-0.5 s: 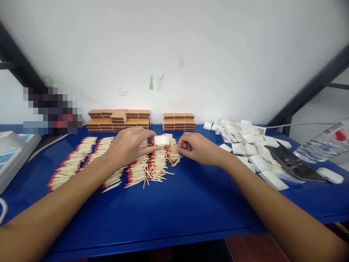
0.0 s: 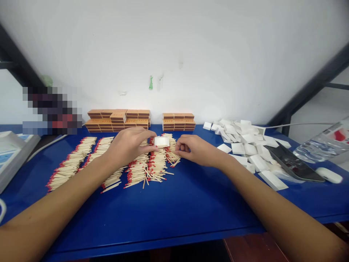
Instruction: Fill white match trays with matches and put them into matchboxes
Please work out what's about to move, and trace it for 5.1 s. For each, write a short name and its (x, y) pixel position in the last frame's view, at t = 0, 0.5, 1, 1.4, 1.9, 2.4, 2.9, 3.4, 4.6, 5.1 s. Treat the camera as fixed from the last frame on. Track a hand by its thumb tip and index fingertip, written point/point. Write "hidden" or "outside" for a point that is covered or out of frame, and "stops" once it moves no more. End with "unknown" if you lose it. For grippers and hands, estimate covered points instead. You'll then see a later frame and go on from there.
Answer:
white match tray: (162, 141) (162, 142) (164, 146) (166, 147) (165, 144) (161, 141) (161, 140) (161, 140) (162, 143) (162, 143)
red-tipped wooden match: hidden hidden (169, 142) (166, 148) hidden hidden hidden hidden hidden hidden
left hand: (159, 150)/(155, 137) (158, 149)/(156, 138) (162, 153)/(159, 141) (165, 156)/(160, 143) (163, 152)/(159, 140) (160, 148)/(154, 137) (160, 148)/(154, 137) (158, 146)/(154, 136) (160, 151)/(157, 139) (160, 150)/(156, 139)
right hand: (177, 152)/(179, 154) (178, 151)/(181, 152) (173, 144)/(175, 146) (173, 149)/(173, 152) (176, 145)/(176, 147) (177, 155)/(180, 158) (178, 153)/(180, 154) (179, 151)/(182, 153) (178, 148)/(181, 150) (180, 156)/(183, 157)

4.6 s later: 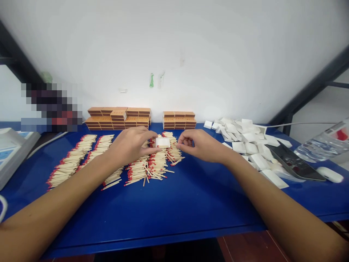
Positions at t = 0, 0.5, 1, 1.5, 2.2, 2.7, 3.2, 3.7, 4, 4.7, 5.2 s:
white match tray: (162, 142) (162, 142) (162, 142) (162, 143) (165, 146) (167, 148) (166, 140) (161, 135) (160, 136) (161, 137) (161, 139)
left hand: (160, 149)/(157, 137) (160, 149)/(156, 138) (160, 149)/(156, 137) (159, 149)/(156, 137) (163, 153)/(160, 141) (167, 155)/(165, 142) (163, 147)/(159, 136) (159, 142)/(153, 132) (158, 142)/(153, 132) (159, 143)/(155, 133) (159, 144)/(155, 134)
right hand: (178, 146)/(181, 149) (180, 154)/(183, 156) (181, 153)/(185, 155) (180, 155)/(184, 157) (179, 148)/(180, 149) (176, 150)/(177, 151) (178, 142)/(178, 144) (186, 161)/(187, 161) (186, 158)/(188, 160) (184, 162)/(183, 163) (187, 166)/(186, 166)

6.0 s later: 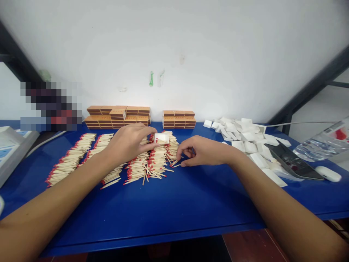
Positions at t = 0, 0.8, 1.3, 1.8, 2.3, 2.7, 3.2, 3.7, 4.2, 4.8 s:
white match tray: (161, 138) (162, 138) (162, 139) (162, 141) (167, 146) (167, 145) (164, 140) (165, 142) (169, 147) (168, 146)
red-tipped wooden match: (177, 166) (176, 164) (176, 165) (175, 163) (168, 146) (167, 146) hidden hidden hidden hidden
red-tipped wooden match: (174, 162) (174, 162) (174, 162) (174, 162) (174, 162) (174, 162) (175, 161) (175, 154) (170, 146) (168, 146)
left hand: (158, 145)/(155, 133) (158, 144)/(155, 134) (158, 145)/(155, 134) (159, 146)/(156, 135) (165, 152)/(161, 141) (166, 153)/(162, 141) (161, 147)/(156, 135) (163, 149)/(158, 137) (168, 155)/(164, 142) (167, 154)/(163, 141)
right hand: (183, 166)/(179, 163) (181, 165)/(181, 164) (182, 166)/(181, 166) (182, 163)/(185, 165) (175, 146)/(177, 148) (175, 145)/(177, 148) (180, 162)/(177, 162) (180, 158)/(183, 158) (174, 146)/(177, 148) (175, 145)/(178, 147)

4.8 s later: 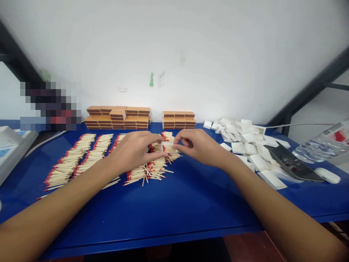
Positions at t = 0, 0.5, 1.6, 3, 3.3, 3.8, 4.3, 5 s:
white match tray: (168, 147) (164, 139) (163, 140) (165, 142) (165, 142) (165, 143) (167, 146) (165, 142)
red-tipped wooden match: hidden hidden hidden (188, 156) (186, 156) (184, 156) (170, 145) hidden
left hand: (167, 155)/(163, 142) (162, 146)/(156, 136) (161, 146)/(156, 137) (162, 150)/(157, 138) (163, 150)/(157, 138) (162, 150)/(157, 138) (164, 152)/(161, 141) (163, 148)/(158, 138)
right hand: (175, 146)/(178, 148) (176, 158)/(179, 159) (173, 159)/(177, 162) (194, 157)/(195, 157) (193, 161)/(196, 161) (190, 158)/(193, 158) (176, 145)/(179, 147) (180, 158)/(181, 160)

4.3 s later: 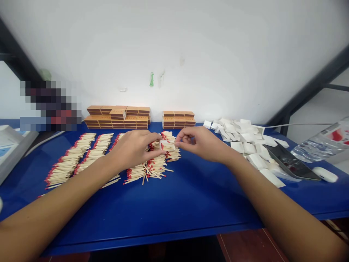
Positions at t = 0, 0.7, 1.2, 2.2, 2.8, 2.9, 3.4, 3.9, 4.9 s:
red-tipped wooden match: hidden hidden hidden (172, 159) (173, 158) (174, 152) (167, 145) hidden hidden
right hand: (176, 143)/(179, 146) (179, 157)/(181, 159) (177, 161)/(178, 162) (180, 161)/(181, 163) (181, 159)/(183, 162) (180, 153)/(182, 155) (180, 145)/(181, 147) (183, 161)/(186, 162) (182, 159)/(187, 160)

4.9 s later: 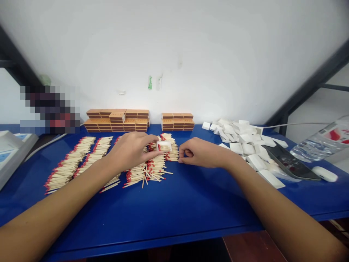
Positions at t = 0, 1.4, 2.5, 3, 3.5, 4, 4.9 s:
red-tipped wooden match: hidden (170, 160) (169, 149) hidden hidden hidden hidden
red-tipped wooden match: hidden hidden hidden (170, 160) (172, 159) (171, 161) (168, 146)
left hand: (162, 152)/(157, 140) (162, 152)/(157, 141) (169, 158)/(163, 146) (161, 148)/(155, 138) (161, 152)/(156, 140) (161, 152)/(157, 141) (167, 157)/(162, 145)
right hand: (181, 161)/(186, 162) (177, 161)/(178, 163) (174, 149)/(178, 151) (177, 160)/(178, 163) (178, 159)/(180, 162) (177, 162)/(177, 164) (172, 146)/(174, 148)

